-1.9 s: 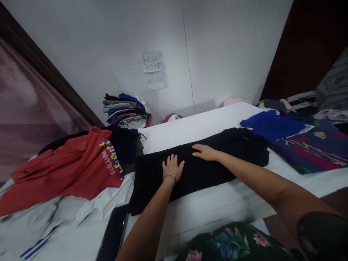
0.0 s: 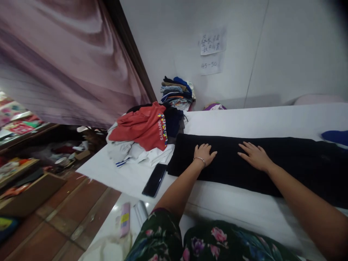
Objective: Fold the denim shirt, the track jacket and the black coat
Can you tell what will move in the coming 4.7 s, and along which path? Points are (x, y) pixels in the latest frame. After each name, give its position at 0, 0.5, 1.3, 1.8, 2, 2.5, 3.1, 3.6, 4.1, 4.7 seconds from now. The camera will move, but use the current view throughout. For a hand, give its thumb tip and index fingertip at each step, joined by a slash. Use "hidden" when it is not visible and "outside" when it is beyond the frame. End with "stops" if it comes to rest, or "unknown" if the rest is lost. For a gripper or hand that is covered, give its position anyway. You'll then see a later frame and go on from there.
left hand: (215, 152)/(210, 146) (189, 142)/(187, 140) (187, 133)/(187, 135) (175, 123)/(177, 130) (197, 137)/(195, 133) (205, 150)/(200, 143) (201, 148)/(199, 142) (207, 158)/(207, 151) stops
right hand: (239, 153)/(238, 145) (238, 153)/(238, 145) (238, 153)/(238, 145) (238, 153)/(238, 145) (239, 153)/(238, 145) (240, 153)/(239, 146) (346, 188)/(342, 176) (347, 189)/(342, 179) (315, 187)/(309, 185) (320, 187)/(311, 187)

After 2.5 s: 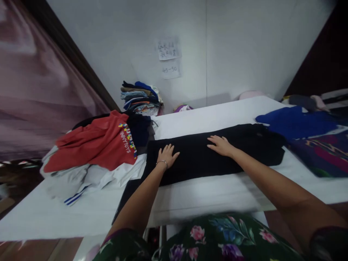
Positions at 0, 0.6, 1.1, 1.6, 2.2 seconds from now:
left hand: (178, 152)/(174, 146) (175, 151)/(172, 145) (182, 159)/(181, 152) stops
right hand: (208, 147)/(207, 140) (273, 154)/(270, 146) (273, 154)/(270, 148) (259, 159)/(255, 158) (261, 158)/(257, 159)

